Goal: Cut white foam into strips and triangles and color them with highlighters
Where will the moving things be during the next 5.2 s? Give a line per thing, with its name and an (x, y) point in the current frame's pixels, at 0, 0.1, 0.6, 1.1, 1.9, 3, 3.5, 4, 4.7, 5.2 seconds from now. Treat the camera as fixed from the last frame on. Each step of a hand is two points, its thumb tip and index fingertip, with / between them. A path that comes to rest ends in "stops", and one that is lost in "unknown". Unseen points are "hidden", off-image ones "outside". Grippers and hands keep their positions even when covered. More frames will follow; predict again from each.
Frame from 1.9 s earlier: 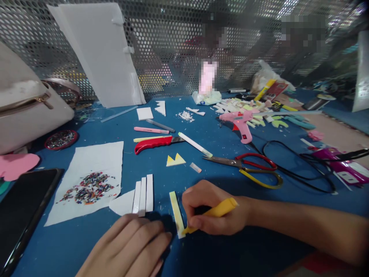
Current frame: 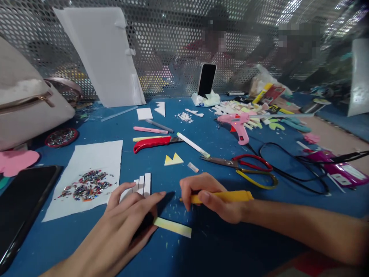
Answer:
yellow highlighter: (217, 198) (214, 204) (203, 213) (208, 213) (203, 209) (202, 209) (205, 211) (203, 208) (203, 206) (202, 205)
right hand: (196, 196)/(187, 211) (192, 203)/(184, 213) (178, 216)/(194, 218) (181, 219)/(202, 219) (178, 220)/(198, 219) (179, 230)/(194, 225) (181, 219)/(203, 222) (179, 219)/(201, 220) (179, 218)/(201, 219) (179, 216)/(200, 219)

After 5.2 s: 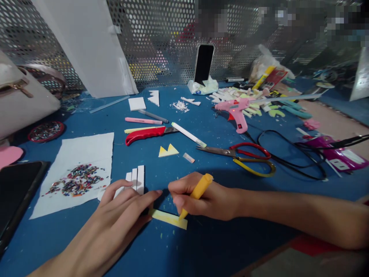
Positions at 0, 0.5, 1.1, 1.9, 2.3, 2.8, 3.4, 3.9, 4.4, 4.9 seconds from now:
yellow highlighter: (195, 196) (196, 196) (196, 198) (195, 198) (196, 199) (196, 198) (199, 194) (201, 203) (197, 209) (195, 208)
yellow-colored foam strip: (169, 219) (169, 219) (169, 220) (169, 219) (169, 219) (169, 219) (169, 224) (168, 228) stops
right hand: (170, 208)/(193, 209) (170, 208)/(194, 209) (171, 214)/(195, 210) (171, 219)/(194, 211) (171, 219)/(194, 213) (170, 215)/(195, 210) (176, 204)/(184, 211) (183, 209)/(181, 224) (173, 216)/(191, 220) (174, 212)/(190, 219)

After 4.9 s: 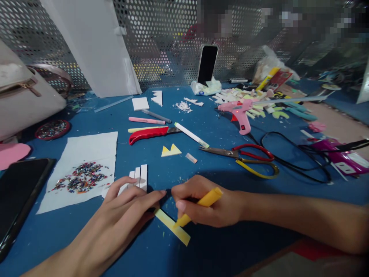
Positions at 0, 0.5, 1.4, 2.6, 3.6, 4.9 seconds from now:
yellow highlighter: (198, 208) (201, 207) (200, 211) (199, 209) (202, 215) (205, 222)
yellow-colored foam strip: (172, 226) (172, 226) (172, 227) (160, 244) (165, 238) (165, 237)
left hand: (144, 207)/(163, 192) (145, 206)/(164, 191) (144, 208)/(164, 193) (150, 207)/(167, 186) (155, 251)/(158, 184) (153, 251)/(159, 186)
right hand: (177, 211)/(193, 218) (179, 209)/(194, 217) (176, 219)/(193, 220) (176, 217)/(187, 222) (181, 215)/(187, 219) (184, 215)/(191, 221)

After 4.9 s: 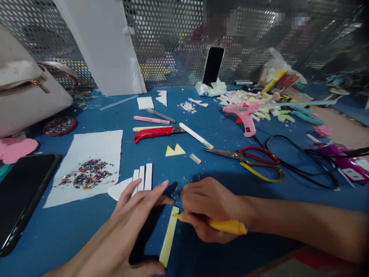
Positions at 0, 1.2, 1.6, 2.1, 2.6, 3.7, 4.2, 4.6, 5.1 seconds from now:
yellow highlighter: (210, 222) (206, 228) (208, 232) (211, 249) (211, 247) (210, 248) (205, 221) (209, 242) (204, 223)
yellow-colored foam strip: (170, 236) (168, 226) stops
left hand: (156, 249)/(164, 185) (164, 240)/(168, 180) (165, 240)/(168, 181) (174, 264)/(170, 182) (168, 250)/(170, 183) (168, 253)/(171, 184) (170, 249)/(170, 182) (167, 246)/(170, 183) (165, 244)/(170, 182)
right hand: (188, 215)/(196, 221) (184, 229)/(188, 231) (186, 233)/(193, 236) (187, 254)/(192, 250) (187, 245)/(192, 247) (186, 254)/(188, 251) (183, 219)/(189, 224) (185, 242)/(192, 243) (181, 225)/(186, 226)

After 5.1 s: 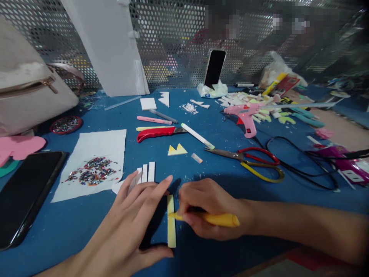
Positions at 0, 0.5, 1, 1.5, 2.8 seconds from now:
yellow highlighter: (205, 219) (205, 225) (204, 218) (210, 236) (201, 203)
right hand: (183, 220)/(188, 221) (183, 223)/(190, 225) (185, 223)/(191, 226) (186, 249)/(193, 246) (182, 200)/(190, 204)

